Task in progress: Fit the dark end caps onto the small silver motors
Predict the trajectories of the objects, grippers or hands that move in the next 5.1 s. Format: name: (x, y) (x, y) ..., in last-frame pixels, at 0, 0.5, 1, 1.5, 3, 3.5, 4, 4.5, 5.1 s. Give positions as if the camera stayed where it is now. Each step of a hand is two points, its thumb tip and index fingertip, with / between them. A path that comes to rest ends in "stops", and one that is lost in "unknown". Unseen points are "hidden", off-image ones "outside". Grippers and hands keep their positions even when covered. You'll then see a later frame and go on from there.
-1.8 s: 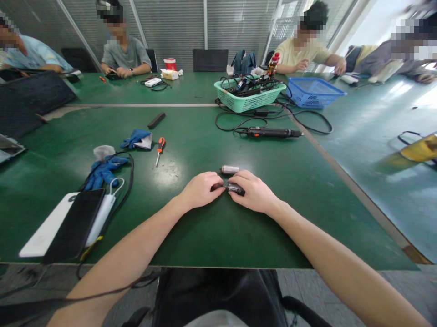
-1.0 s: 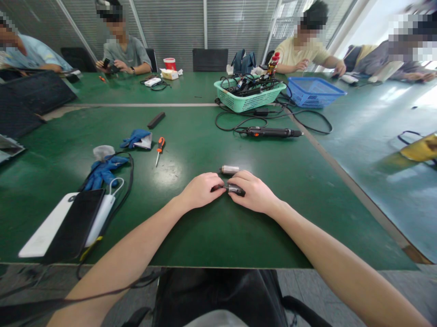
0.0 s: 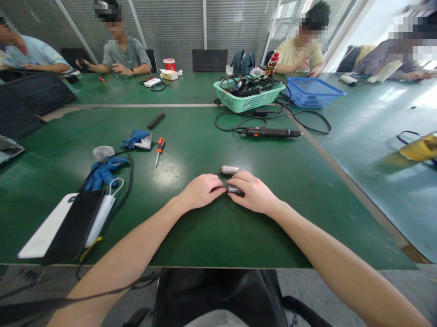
small silver motor: (229, 170) (229, 170) (229, 170) (229, 170) (229, 170) (229, 170) (230, 176) stops
dark end cap piece: (218, 188) (220, 187) (218, 186) (219, 187) (220, 188) (220, 187) (214, 177) stops
left hand: (226, 190)/(223, 192) (226, 190)/(223, 193) (223, 191)/(221, 188) (223, 190)/(221, 190) (224, 191)/(223, 190) (223, 191)/(224, 189) (217, 180)/(217, 180) (217, 182)/(216, 183) (217, 183)/(216, 184)
right hand: (232, 193)/(225, 187) (231, 193)/(225, 188) (232, 191)/(226, 185) (227, 192)/(224, 185) (228, 194)/(226, 186) (239, 170)/(237, 161) (234, 180)/(231, 173) (233, 183)/(229, 175) (232, 183)/(229, 176)

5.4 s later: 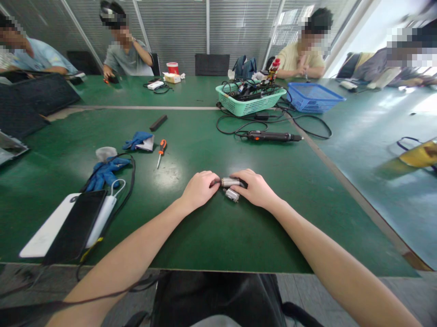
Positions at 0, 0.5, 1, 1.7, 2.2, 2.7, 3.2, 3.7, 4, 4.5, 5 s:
dark end cap piece: (216, 182) (215, 182) (216, 182) (216, 181) (216, 182) (218, 183) (220, 189) (221, 190) (220, 189) (220, 185) (222, 193)
left hand: (218, 184)/(218, 186) (219, 185)/(218, 187) (218, 185)/(218, 185) (219, 184)/(219, 185) (218, 184)/(219, 185) (221, 187)/(220, 186) (224, 193)/(225, 191) (225, 194)/(225, 192) (223, 191)/(224, 191) (222, 187)/(226, 185) (226, 199)/(225, 195)
right hand: (233, 187)/(230, 179) (233, 186)/(230, 179) (233, 186)/(230, 178) (234, 185)/(230, 178) (234, 185)/(231, 178) (234, 183)/(232, 173) (238, 183)/(233, 182) (233, 194)/(233, 190) (233, 196)/(231, 188) (235, 201)/(230, 197) (237, 204)/(235, 198)

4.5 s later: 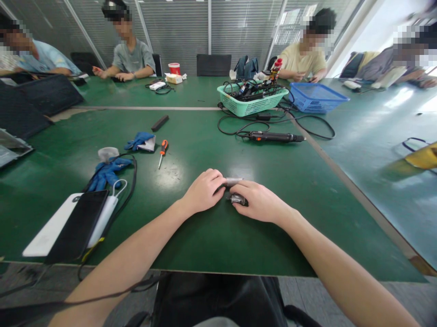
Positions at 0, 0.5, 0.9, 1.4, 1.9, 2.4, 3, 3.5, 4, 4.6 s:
dark end cap piece: (221, 186) (224, 194) stops
left hand: (223, 188)/(227, 185) (227, 200)/(226, 196) (227, 203)/(226, 201) stops

